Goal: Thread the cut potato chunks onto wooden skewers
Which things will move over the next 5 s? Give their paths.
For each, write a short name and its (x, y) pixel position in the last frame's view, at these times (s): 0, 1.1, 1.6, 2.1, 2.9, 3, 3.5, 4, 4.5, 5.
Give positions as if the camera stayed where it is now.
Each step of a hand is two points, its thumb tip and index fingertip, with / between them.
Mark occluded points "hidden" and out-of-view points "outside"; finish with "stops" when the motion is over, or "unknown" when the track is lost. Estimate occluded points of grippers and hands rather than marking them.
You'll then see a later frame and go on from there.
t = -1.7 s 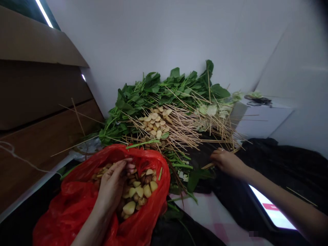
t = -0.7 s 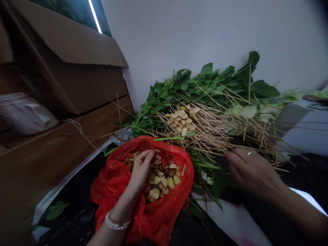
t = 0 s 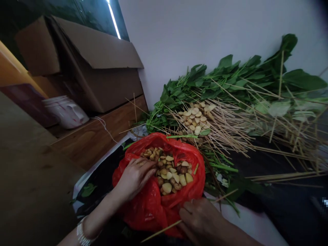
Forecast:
wooden skewer: (189, 217) (188, 217) (190, 212) (221, 173) stops
pale potato chunk: hidden hidden hidden hidden (183, 165) (180, 163) (174, 144) hidden hidden hidden
left hand: (155, 171)/(158, 165) (151, 187)/(156, 169) (180, 159)/(181, 151) (179, 160)/(183, 160) (189, 173)/(189, 159) (187, 170)/(185, 162) (173, 146)/(173, 138) (174, 156)/(179, 156) (179, 176)/(190, 168) (163, 153)/(171, 151)
right hand: (182, 220)/(185, 224) (185, 220)/(185, 224) (184, 213)/(187, 217) (208, 169)/(204, 170) (210, 167)/(204, 164) (211, 167)/(204, 162) stops

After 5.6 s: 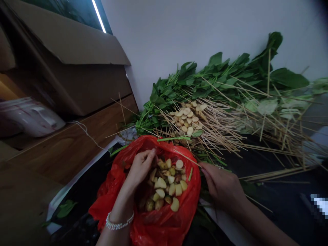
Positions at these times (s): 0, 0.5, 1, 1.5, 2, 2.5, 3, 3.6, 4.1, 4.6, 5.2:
wooden skewer: (219, 178) (225, 192) (224, 186) (224, 184) (220, 182) (223, 184) (221, 186) (221, 188) (218, 190) (218, 191) (218, 195)
half-moon potato slice: hidden hidden hidden hidden hidden hidden hidden (156, 172) (160, 162) stops
left hand: (156, 150)/(158, 163) (149, 152)/(151, 154) (160, 167)/(166, 163) (163, 160)/(163, 161) (167, 155)/(164, 154) (167, 155)/(165, 150) (155, 166)/(157, 164) (157, 172)/(157, 169) (159, 162)/(157, 160) (160, 163)/(158, 161) (162, 165)/(161, 161)
right hand: (207, 171)/(198, 166) (200, 187)/(189, 178) (202, 181)/(194, 173) (204, 175)/(195, 168) (203, 175)/(195, 167) (207, 175)/(196, 165) (202, 179)/(194, 171) (201, 181)/(192, 172) (200, 183)/(190, 175) (200, 184)/(189, 176) (200, 185)/(188, 177)

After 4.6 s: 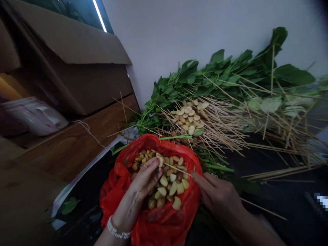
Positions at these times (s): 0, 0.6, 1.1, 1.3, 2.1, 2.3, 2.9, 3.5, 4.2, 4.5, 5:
wooden skewer: (219, 189) (219, 192) (227, 196) (223, 196) (225, 197) (231, 203) (237, 205) (229, 200) (225, 195) (220, 195) (221, 194)
half-moon potato slice: (160, 161) (162, 161) (166, 161) (166, 162) (170, 160) (173, 161) (179, 161) (188, 168) (194, 169) (190, 172) (191, 171)
left hand: (161, 161)/(159, 159) (163, 163)/(162, 159) (167, 163)/(167, 163) (168, 163)/(167, 164) (172, 163)/(171, 162) (175, 164)/(174, 162) (183, 165)/(180, 166) (193, 170)/(189, 176) (154, 156)/(156, 154) (146, 168)/(147, 162) (164, 158)/(161, 157)
right hand: (201, 182)/(190, 174) (201, 183)/(189, 175) (203, 185)/(191, 174) (198, 183)/(190, 185) (200, 183)/(193, 184) (200, 181)/(196, 191) (203, 178)/(200, 190) (198, 178)/(194, 185) (202, 177)/(198, 184) (198, 180)/(194, 185) (199, 179)/(195, 184)

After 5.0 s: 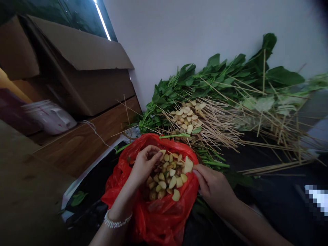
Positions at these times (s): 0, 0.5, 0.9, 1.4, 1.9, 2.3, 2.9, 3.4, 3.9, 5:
wooden skewer: (215, 184) (217, 183) (217, 185) (220, 187) (223, 189) (216, 190) (213, 189) (215, 190) (217, 189) (213, 190)
half-moon potato slice: (188, 165) (188, 165) (187, 167) (187, 167) (187, 168) (186, 169) (181, 165) stops
wedge-shaped potato slice: (162, 154) (165, 152) (165, 151) (166, 152) (168, 153) (169, 152) (164, 150) (166, 150) (168, 152) (169, 155)
left hand: (163, 154)/(161, 153) (164, 153)/(164, 148) (165, 154)/(163, 150) (166, 154)/(163, 151) (167, 155)/(165, 152) (169, 156)/(167, 154) (165, 152)/(164, 151) (166, 152)/(166, 154) (167, 154)/(169, 155) (169, 153)/(168, 156)
right hand: (196, 171)/(192, 177) (197, 171)/(192, 177) (195, 172)/(190, 177) (195, 174)/(191, 179) (197, 176)/(190, 172) (193, 174)/(190, 183) (193, 174)/(189, 177) (193, 175)/(190, 181) (194, 173)/(192, 180) (192, 174)/(191, 184)

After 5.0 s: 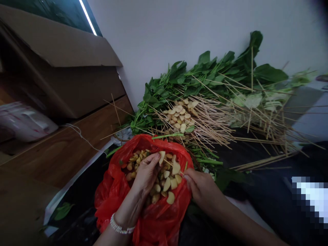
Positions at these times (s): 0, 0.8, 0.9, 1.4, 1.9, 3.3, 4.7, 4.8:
wooden skewer: (207, 191) (207, 191) (207, 191) (205, 180) (206, 183) stops
wedge-shaped potato slice: (162, 157) (165, 158) (168, 160) (172, 158) (171, 161) (171, 162) (171, 160) (172, 159)
left hand: (162, 155)/(161, 158) (165, 157)/(164, 160) (166, 158)/(166, 163) (145, 149)/(152, 149) (146, 180)/(149, 180) (130, 165)/(131, 164) (152, 160)/(153, 148) (155, 156)/(156, 147)
right hand: (186, 175)/(186, 186) (185, 174)/(182, 182) (185, 174)/(181, 182) (190, 171)/(185, 174) (188, 173)/(184, 176) (188, 173)/(184, 177) (189, 172)/(184, 175) (190, 172)/(184, 174)

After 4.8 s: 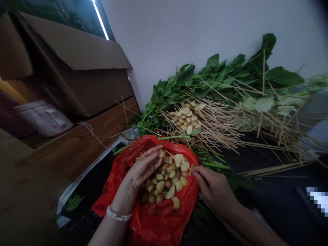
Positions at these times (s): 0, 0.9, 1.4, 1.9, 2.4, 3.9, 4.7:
round potato slice: (161, 154) (160, 154) (162, 157) (160, 155) (162, 157) (169, 157) (164, 148)
left hand: (162, 156)/(162, 147) (161, 155)/(160, 152) (164, 158)/(162, 156) (161, 152)/(160, 154) (163, 154)/(163, 157) (173, 155)/(171, 158) (182, 160)/(180, 161)
right hand: (196, 173)/(190, 175) (195, 176)/(187, 174) (194, 178)/(187, 181) (194, 177)/(189, 178) (195, 177)/(191, 182) (195, 176)/(193, 184) (192, 175)/(187, 180)

